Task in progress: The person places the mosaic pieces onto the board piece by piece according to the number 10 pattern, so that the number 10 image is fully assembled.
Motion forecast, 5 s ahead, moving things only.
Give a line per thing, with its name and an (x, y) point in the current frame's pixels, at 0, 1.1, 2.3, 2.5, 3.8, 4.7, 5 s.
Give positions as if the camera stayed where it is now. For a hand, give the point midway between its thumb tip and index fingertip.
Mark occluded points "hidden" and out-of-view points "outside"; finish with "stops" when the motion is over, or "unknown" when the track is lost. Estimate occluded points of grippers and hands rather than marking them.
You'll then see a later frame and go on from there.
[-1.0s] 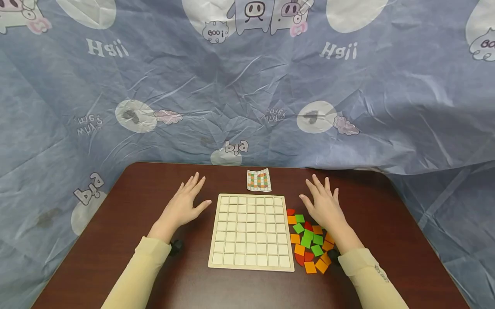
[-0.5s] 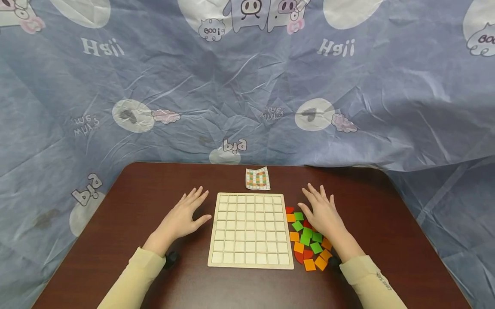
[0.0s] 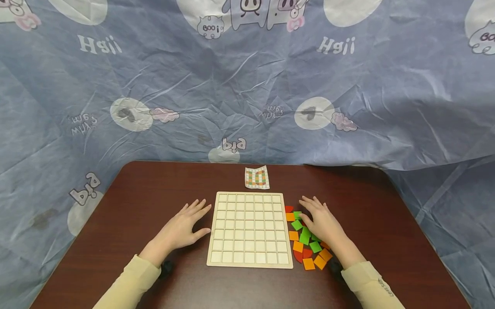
green square tile: (297, 215) (299, 215) (251, 203) (237, 201) (222, 205) stops
left hand: (215, 218) (219, 234) unknown
right hand: (305, 209) (303, 215) (257, 199) (243, 199) (237, 200) (297, 214) (296, 218)

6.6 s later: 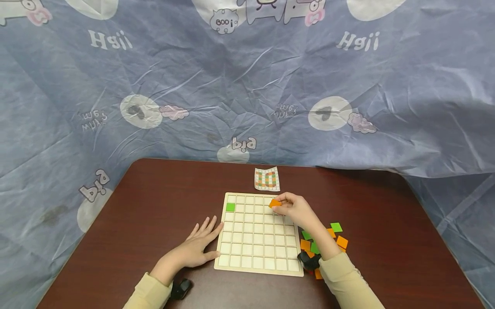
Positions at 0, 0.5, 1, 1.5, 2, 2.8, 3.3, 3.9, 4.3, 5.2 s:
orange square tile: (275, 203) (249, 205) (241, 206) stops
green square tile: (336, 227) (336, 227) (336, 227) (336, 227) (336, 227) (336, 227) (336, 226) (337, 228) (342, 229) (273, 212)
right hand: (278, 206) (256, 205) (247, 205) (247, 207) (250, 207) (340, 224) (339, 225) (341, 229) (344, 232) (281, 211)

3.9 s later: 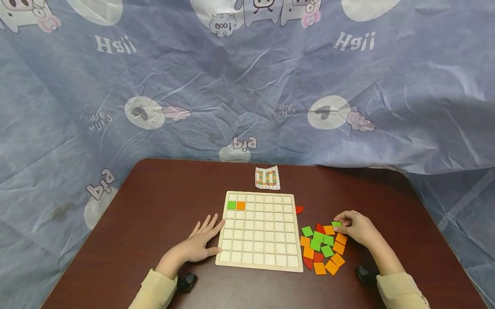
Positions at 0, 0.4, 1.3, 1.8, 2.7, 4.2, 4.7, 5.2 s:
green square tile: (336, 225) (341, 226) (272, 209) (246, 210) (240, 215) stops
right hand: (340, 227) (343, 229) (280, 208) (252, 209) (246, 214) (341, 228) (345, 241) (347, 242)

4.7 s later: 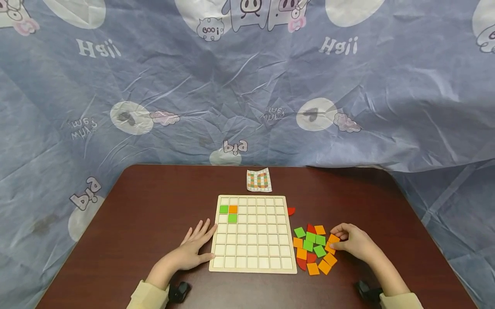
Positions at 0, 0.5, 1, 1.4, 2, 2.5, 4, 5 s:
orange square tile: (333, 239) (337, 238) (334, 235) (321, 231) (285, 232) (257, 228) (231, 229) (232, 228)
right hand: (336, 240) (338, 240) (336, 238) (322, 234) (287, 233) (261, 229) (239, 229) (277, 213)

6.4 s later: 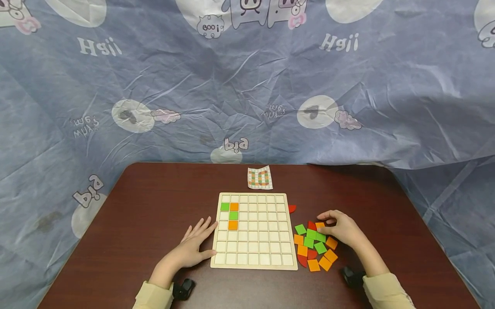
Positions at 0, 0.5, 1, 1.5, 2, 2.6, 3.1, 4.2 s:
orange square tile: (320, 227) (323, 228) (322, 225) (295, 220) (263, 222) (237, 232) (233, 234) (232, 235)
right hand: (323, 226) (325, 229) (324, 228) (298, 222) (269, 222) (243, 230) (238, 233) (238, 235)

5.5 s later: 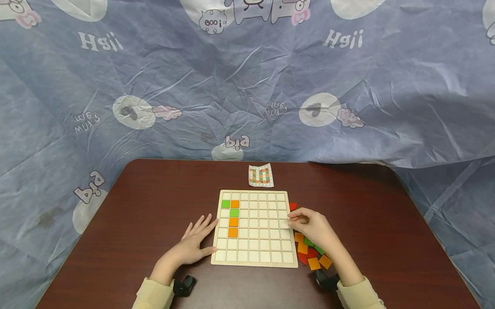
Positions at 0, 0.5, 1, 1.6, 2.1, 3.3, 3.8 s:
orange square tile: (332, 241) (332, 241) (332, 240) (332, 240) (322, 229) (242, 237) (236, 240)
right hand: (294, 221) (326, 231) (338, 238) (335, 241) (323, 232) (248, 237) (242, 239)

